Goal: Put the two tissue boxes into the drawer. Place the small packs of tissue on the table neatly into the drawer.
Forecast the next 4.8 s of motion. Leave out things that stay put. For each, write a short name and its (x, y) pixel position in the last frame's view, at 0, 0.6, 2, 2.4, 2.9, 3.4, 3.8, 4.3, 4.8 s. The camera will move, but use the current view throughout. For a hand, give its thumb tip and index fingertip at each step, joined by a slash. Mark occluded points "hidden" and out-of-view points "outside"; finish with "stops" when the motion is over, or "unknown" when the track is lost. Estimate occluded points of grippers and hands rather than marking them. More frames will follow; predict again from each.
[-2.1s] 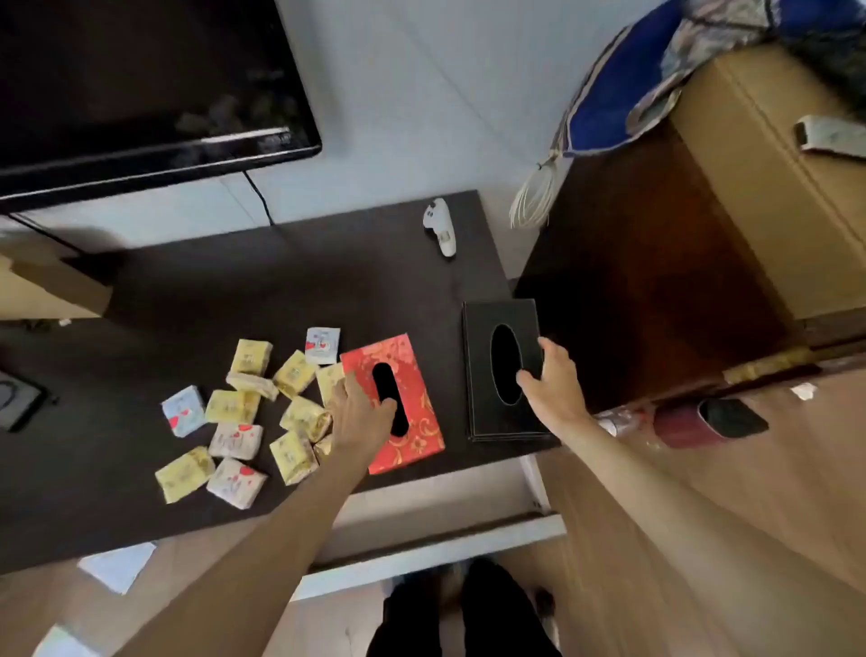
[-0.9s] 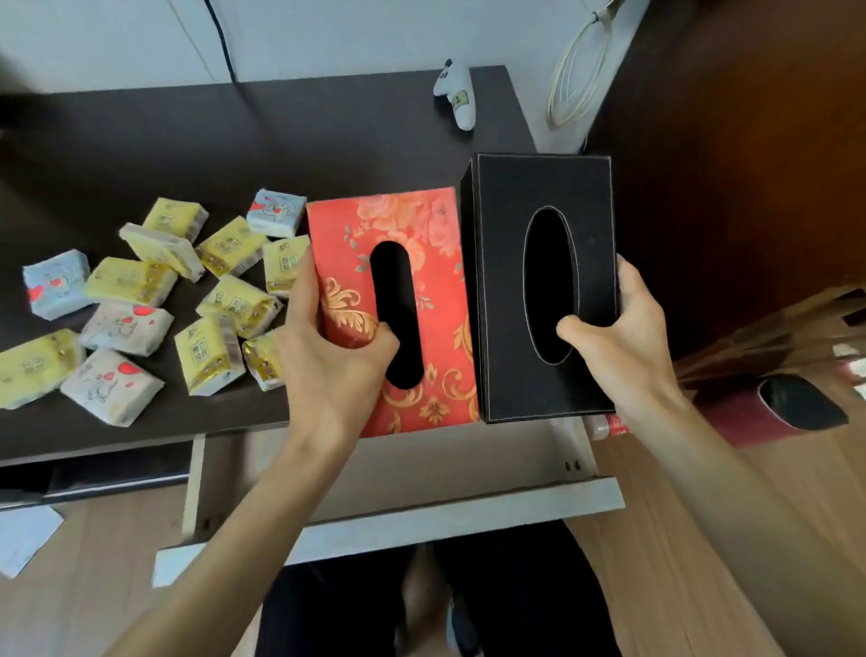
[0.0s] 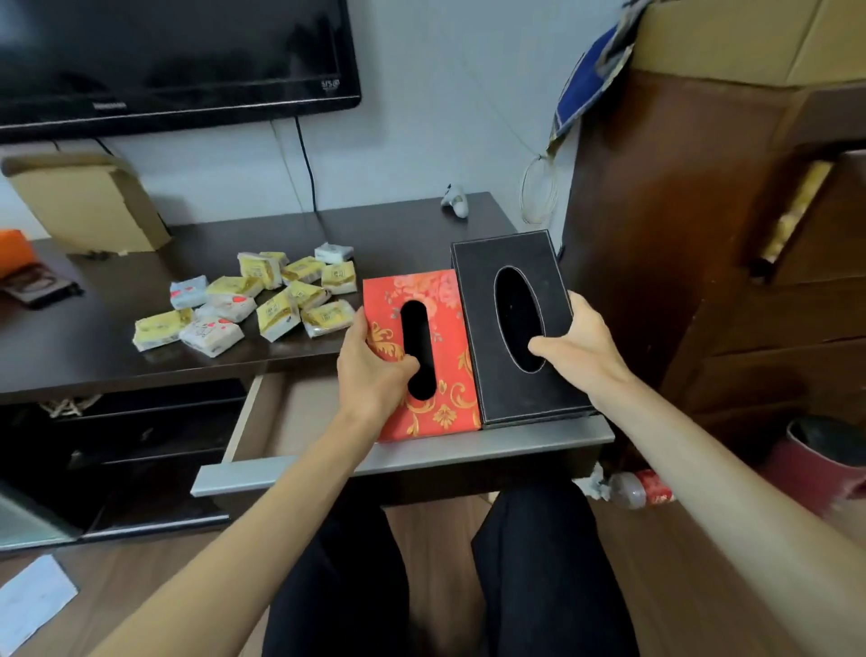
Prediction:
red floral tissue box: (419, 352) (426, 468) (418, 490) (432, 491) (430, 498) (379, 456) stops
black leather tissue box: (518, 325) (555, 423) (537, 465) (537, 469) (539, 471) (452, 407) stops
yellow tissue pack: (279, 314) (279, 314) (279, 314) (279, 314) (279, 314) (279, 314) (278, 311) (281, 332) (264, 342)
yellow tissue pack: (306, 294) (306, 294) (306, 294) (306, 294) (306, 294) (306, 294) (306, 294) (306, 294) (308, 317)
yellow tissue pack: (327, 317) (327, 317) (327, 317) (327, 317) (327, 317) (327, 317) (320, 321) (350, 314) (355, 310)
left hand: (411, 365)/(396, 318) (418, 468)/(400, 413) (425, 435)/(429, 404) (437, 427)/(432, 419) (437, 432)/(436, 425) (324, 356)/(341, 352) (276, 320)/(273, 289) (286, 339)/(278, 305) (269, 354)/(264, 320)
right hand: (533, 351)/(546, 300) (566, 441)/(585, 378) (529, 434)/(510, 370) (534, 436)/(511, 372) (527, 433)/(513, 376) (438, 333)/(410, 324) (324, 314)/(317, 312) (328, 286)/(327, 288) (297, 333)/(299, 320)

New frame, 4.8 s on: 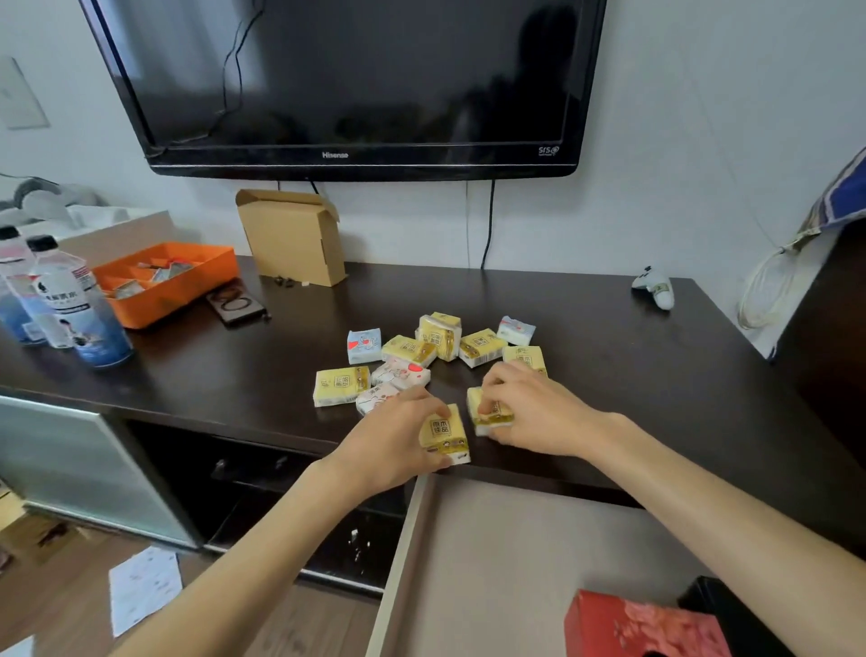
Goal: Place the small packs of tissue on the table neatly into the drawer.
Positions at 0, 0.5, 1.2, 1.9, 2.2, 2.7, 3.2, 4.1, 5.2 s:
yellow tissue pack: (444, 433) (446, 519) (473, 577) (479, 578) (473, 572) stops
yellow tissue pack: (490, 409) (531, 483) (521, 586) (517, 584) (525, 583) stops
yellow tissue pack: (557, 422) (566, 420) (566, 420) (566, 420) (566, 420) (568, 410) (586, 422) (551, 584) outside
yellow tissue pack: (525, 360) (525, 360) (525, 360) (525, 360) (525, 360) (526, 365) (524, 406) (466, 541) outside
left hand: (453, 456)/(452, 410) (454, 567)/(456, 501) (476, 622)/(468, 562) (477, 615)/(480, 563) (491, 580)/(475, 546) (527, 396)/(533, 360) (528, 435)/(525, 419) (475, 603)/(479, 532) outside
right hand: (481, 432)/(483, 413) (508, 526)/(519, 469) (523, 632)/(517, 575) (526, 637)/(514, 577) (528, 555)/(532, 545) (549, 415)/(573, 423) (604, 457)/(599, 442) (552, 629)/(555, 568) outside

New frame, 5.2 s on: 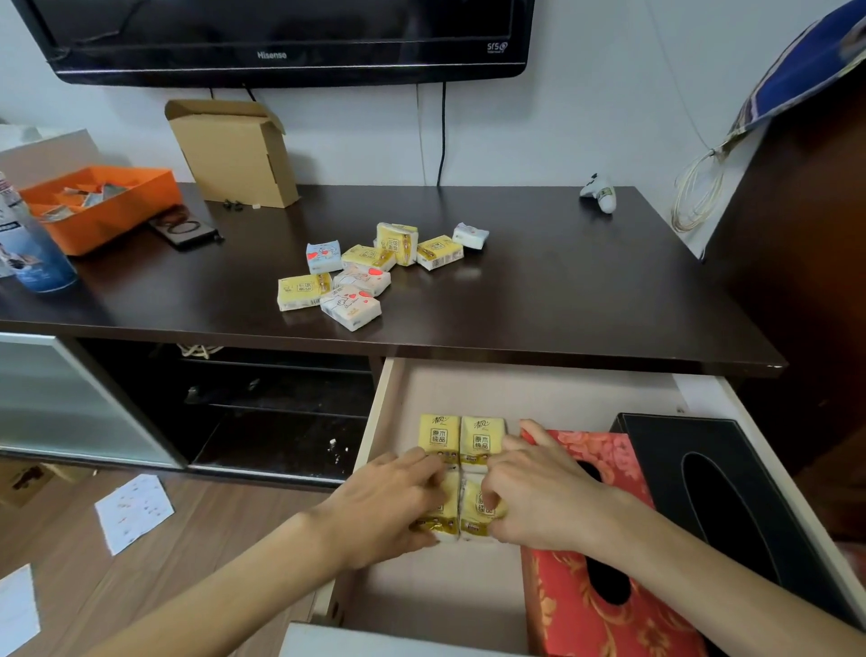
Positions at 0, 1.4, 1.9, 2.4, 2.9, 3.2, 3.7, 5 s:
yellow tissue pack: (395, 244) (430, 260) (458, 303) (452, 311) (434, 442) (423, 555) (430, 576) hidden
yellow tissue pack: (438, 251) (476, 279) (510, 296) (506, 306) (496, 439) (482, 548) (486, 574) hidden
left hand: (439, 537)/(437, 504) (440, 266)/(430, 243) (465, 324)/(471, 257) (451, 332)/(456, 277) (427, 480)/(454, 403) (414, 597)/(447, 515) (416, 613)/(446, 549) (347, 261)/(355, 255)
right hand: (485, 519)/(499, 509) (473, 290)/(477, 284) (506, 312)/(512, 288) (514, 327)/(504, 272) (491, 478)/(484, 412) (477, 594)/(480, 536) (473, 619)/(487, 559) (427, 261)/(405, 250)

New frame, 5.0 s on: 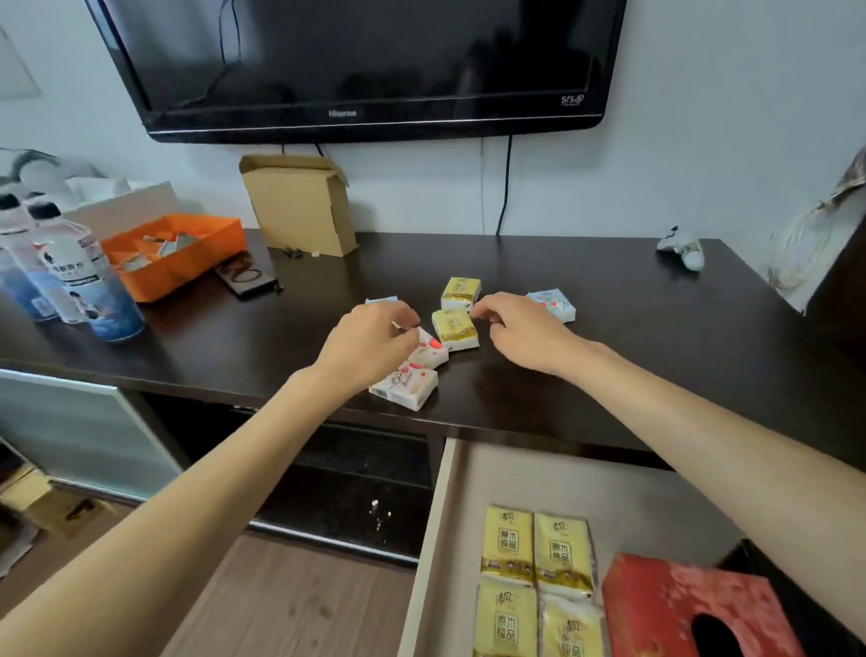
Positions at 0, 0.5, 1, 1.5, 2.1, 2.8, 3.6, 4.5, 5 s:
yellow tissue pack: (455, 328) (460, 327) (475, 318) (517, 441) (512, 529) stops
yellow tissue pack: (460, 293) (458, 292) (509, 263) (607, 416) (563, 540) stops
white tissue pack with hearts: (405, 385) (405, 385) (405, 385) (405, 385) (405, 385) (405, 385) (432, 388) (498, 585) (509, 628)
white tissue pack with hearts: (428, 350) (428, 350) (428, 350) (428, 350) (428, 350) (428, 350) (492, 373) (599, 605) (576, 651)
left hand: (413, 329)/(420, 321) (463, 346)/(450, 325) (482, 336)/(467, 311) (532, 482)/(513, 440) (517, 569)/(515, 514) (444, 449)/(447, 455) (437, 417)/(431, 396) (504, 647)/(516, 566) outside/(529, 609)
right hand: (497, 328)/(472, 314) (452, 291)/(459, 280) (507, 284)/(515, 250) (610, 454)/(619, 403) (567, 584)/(563, 533) (538, 459)/(532, 460) (498, 390)/(498, 391) outside/(587, 578) outside/(564, 601)

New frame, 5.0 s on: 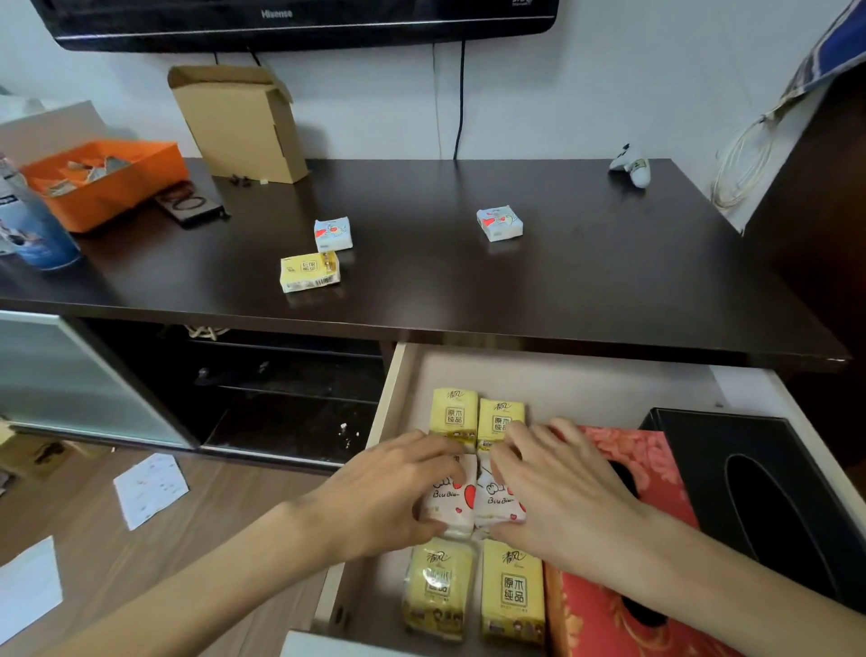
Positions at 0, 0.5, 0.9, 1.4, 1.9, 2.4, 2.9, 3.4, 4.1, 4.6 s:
yellow tissue pack: (310, 271) (310, 271) (310, 271) (310, 271) (310, 271) (310, 271) (310, 271) (310, 271) (310, 271) (384, 286)
blue cartoon tissue pack: (333, 233) (333, 233) (333, 233) (338, 226) (426, 280) (433, 299) (442, 540) (444, 579) (443, 565) (443, 565)
blue cartoon tissue pack: (499, 224) (499, 224) (499, 224) (492, 221) (510, 275) (508, 278) (526, 526) (512, 582) (511, 567) (511, 567)
left hand: (447, 526)/(465, 474) (449, 491)/(454, 460) (382, 280)/(389, 266) (369, 253)/(352, 246) (420, 292)/(428, 269) (439, 315)/(430, 295) (446, 592)/(444, 526) (447, 621)/(449, 565) (361, 324)/(365, 314) (384, 303)/(385, 281)
right hand: (476, 521)/(495, 466) (474, 489)/(495, 484) (489, 269)/(484, 257) (490, 248)/(490, 231) (505, 289)/(504, 282) (505, 303)/(508, 281) (531, 592)/(533, 535) outside/(582, 615) (449, 340)/(444, 332) (464, 300)/(459, 286)

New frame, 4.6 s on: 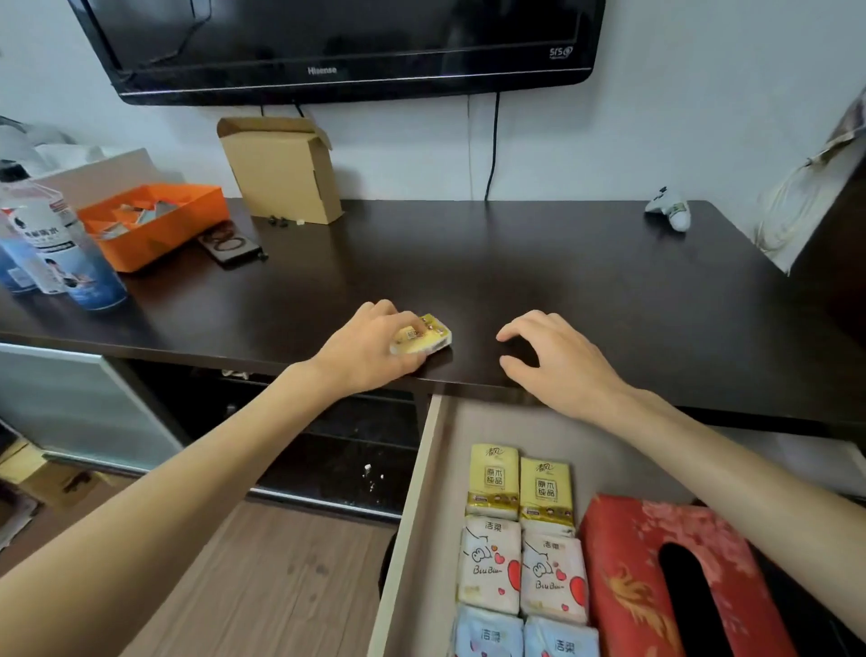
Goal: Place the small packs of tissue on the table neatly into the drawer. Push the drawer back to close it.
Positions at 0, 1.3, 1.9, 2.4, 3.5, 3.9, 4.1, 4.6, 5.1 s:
drawer with silver front edge: (629, 542) (629, 542) (629, 542) (629, 542) (675, 549) (651, 479) (656, 483) (645, 463) (605, 443)
yellow tissue pack: (422, 336) (535, 359) (561, 554) (555, 561) (566, 426) (566, 426) (566, 426) hidden hidden
left hand: (422, 354)/(422, 330) (509, 535)/(515, 516) outside outside (522, 637)/(487, 581) (517, 513)/(485, 474) (489, 545)/(469, 489) (493, 521)/(422, 469) (487, 457)/(463, 398)
right hand: (506, 354)/(500, 338) (547, 363)/(541, 370) (551, 618)/(553, 561) (538, 619)/(548, 588) outside/(779, 574) (737, 551)/(753, 500) (778, 608)/(807, 546) (756, 545)/outside (708, 472)/(773, 432)

